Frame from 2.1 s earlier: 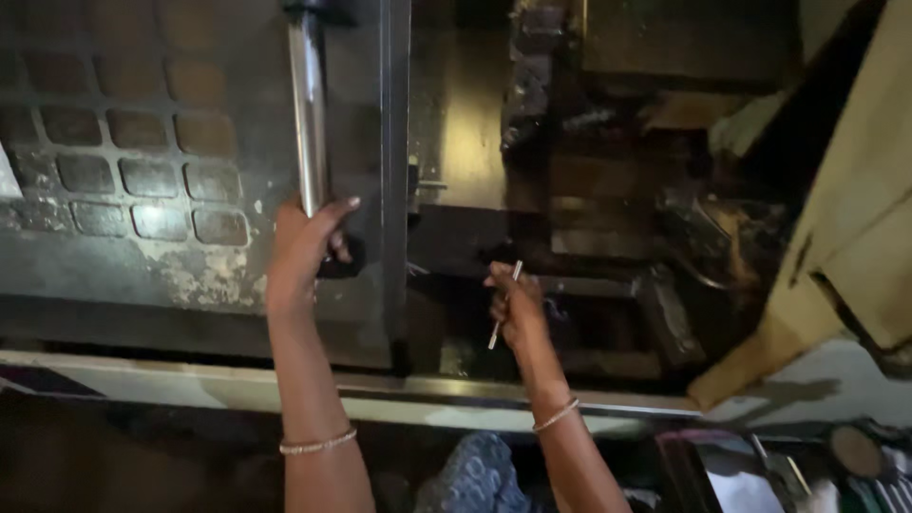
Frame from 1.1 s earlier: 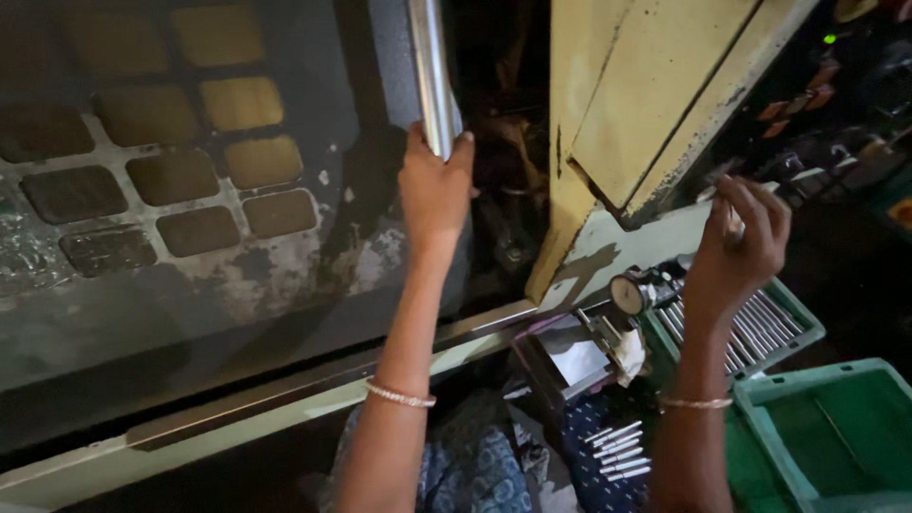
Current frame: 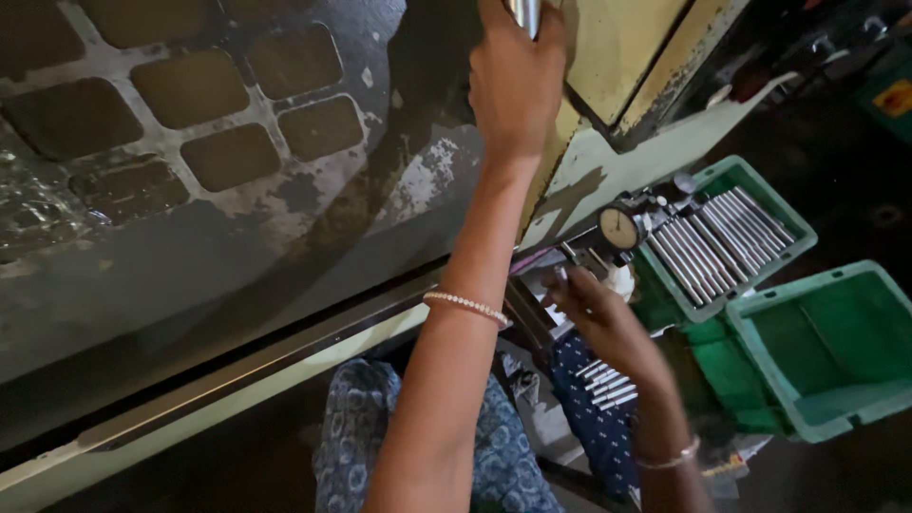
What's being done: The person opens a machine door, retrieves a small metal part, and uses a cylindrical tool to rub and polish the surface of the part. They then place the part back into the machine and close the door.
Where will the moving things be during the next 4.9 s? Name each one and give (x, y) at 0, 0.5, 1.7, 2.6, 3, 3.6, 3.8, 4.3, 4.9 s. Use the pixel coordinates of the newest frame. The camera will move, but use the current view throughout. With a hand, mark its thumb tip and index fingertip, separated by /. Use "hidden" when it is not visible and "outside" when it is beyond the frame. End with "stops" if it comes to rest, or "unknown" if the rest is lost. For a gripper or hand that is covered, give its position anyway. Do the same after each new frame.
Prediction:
small machined steel rod: (563, 276) (578, 265) (580, 259) (595, 282) (599, 262) (550, 325) (486, 360) (456, 352) (389, 383)
flat metal snap gauges: hidden hidden hidden hidden hidden hidden (456, 370) (429, 392) (394, 409)
left hand: (548, 8)/outside (564, 19)/(542, 44) (560, 6)/(529, 21) (553, 8)/outside (553, 12)/outside (486, 301)/(478, 279) (439, 370)/(454, 360) (412, 380)/(430, 390) (376, 381)/(394, 380)
right hand: (559, 301)/(552, 285) (563, 302)/(567, 290) (582, 296)/(584, 270) (592, 299)/(596, 288) (600, 273)/(616, 261) (538, 337)/(534, 335) (472, 367)/(480, 370) (441, 380)/(451, 395) (415, 402)/(415, 378)

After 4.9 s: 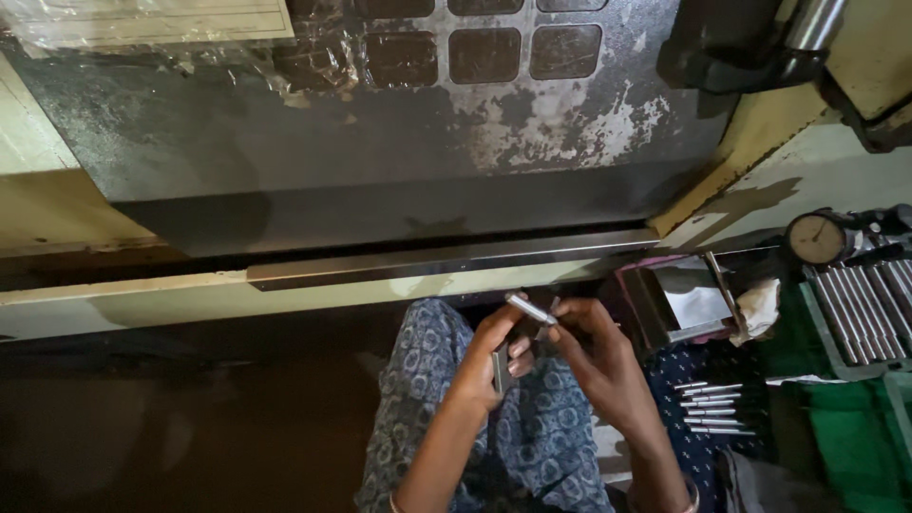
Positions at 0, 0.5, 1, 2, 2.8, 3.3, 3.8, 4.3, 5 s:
small machined steel rod: (533, 311) (554, 328) (506, 390) (561, 308) (541, 341) (551, 346) (585, 355) (538, 358) (573, 303)
flat metal snap gauges: (519, 339) (523, 336) (493, 305) (521, 333) (538, 347) (546, 337) (490, 328) (509, 318) (540, 341)
left hand: (510, 309)/(526, 314) (516, 301)/(525, 319) (482, 286)/(501, 282) (513, 298)/(527, 328) (539, 316)/(548, 353) (535, 308)/(550, 336) (476, 294)/(497, 316) (489, 300)/(501, 297) (527, 307)/(540, 328)
right hand: (555, 334)/(557, 315) (560, 347)/(561, 334) (507, 379)/(516, 343) (581, 320)/(566, 321) (567, 356)/(545, 356) (534, 364)/(537, 354) (559, 365)/(559, 367) (537, 372)/(539, 353) (593, 317)/(579, 317)

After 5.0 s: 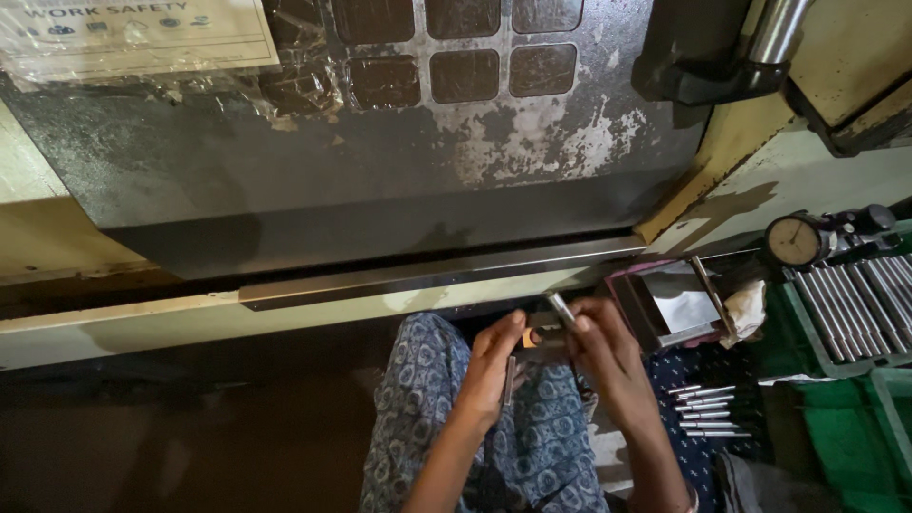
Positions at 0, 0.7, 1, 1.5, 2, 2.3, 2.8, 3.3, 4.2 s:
small machined steel rod: (563, 311) (553, 343) (551, 351) (553, 357) (579, 325) (542, 339) (540, 352) (531, 334) (710, 286)
flat metal snap gauges: (533, 349) (528, 356) (523, 363) (527, 367) (532, 365) (507, 346) (507, 347) (514, 341) hidden
left hand: (518, 317)/(533, 337) (524, 320)/(537, 341) (529, 322)/(539, 352) (534, 325)/(541, 353) (526, 332)/(538, 350) (492, 308)/(521, 315) (493, 303)/(505, 302) (505, 302)/(515, 297) (548, 328)/(556, 307)
right hand: (584, 323)/(570, 324) (579, 368)/(578, 345) (580, 379)/(572, 361) (565, 383)/(565, 367) (561, 340)/(563, 343) (536, 342)/(547, 324) (515, 354)/(516, 351) (529, 355)/(533, 341) (706, 307)/(715, 322)

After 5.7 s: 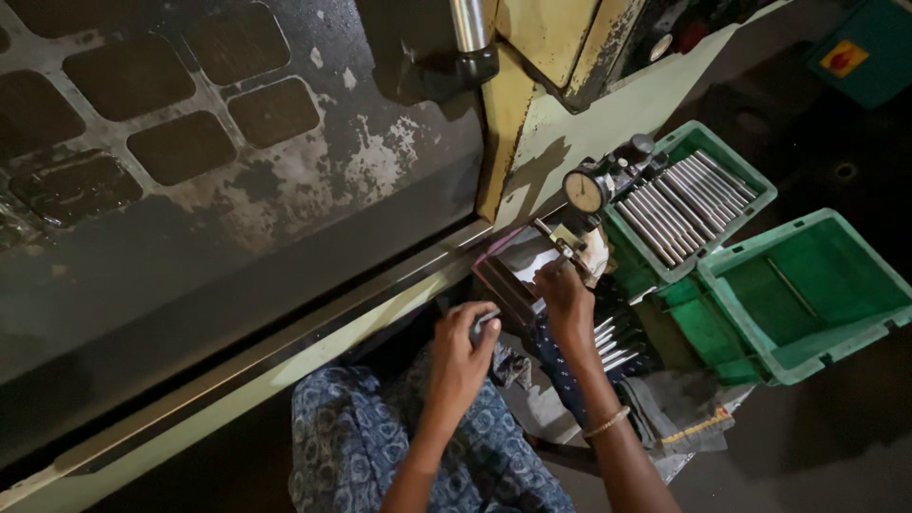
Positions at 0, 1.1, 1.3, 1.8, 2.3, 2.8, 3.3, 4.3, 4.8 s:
small machined steel rod: (559, 261) (563, 241) (635, 240) (664, 200) hidden hidden hidden hidden hidden
flat metal snap gauges: (483, 322) (484, 338) (485, 335) (539, 334) hidden hidden hidden hidden hidden
small plain steel rod: hidden hidden hidden hidden hidden (601, 342) (555, 344) (253, 92) (253, 100)
left hand: (497, 321)/(491, 306) (499, 334)/(495, 317) (501, 333)/(496, 317) (553, 333)/(546, 322) (570, 348)/(567, 342) (590, 343)/(583, 341) (554, 354)/(549, 329) (162, 103)/(55, 42) (167, 103)/(56, 40)
right hand: (541, 278)/(546, 273) (558, 244)/(561, 243) (614, 243)/(606, 251) (679, 204)/(679, 199) (637, 321)/(636, 321) (609, 321)/(594, 339) (561, 306)/(541, 309) (214, 79)/(193, 16) (223, 85)/(200, 33)

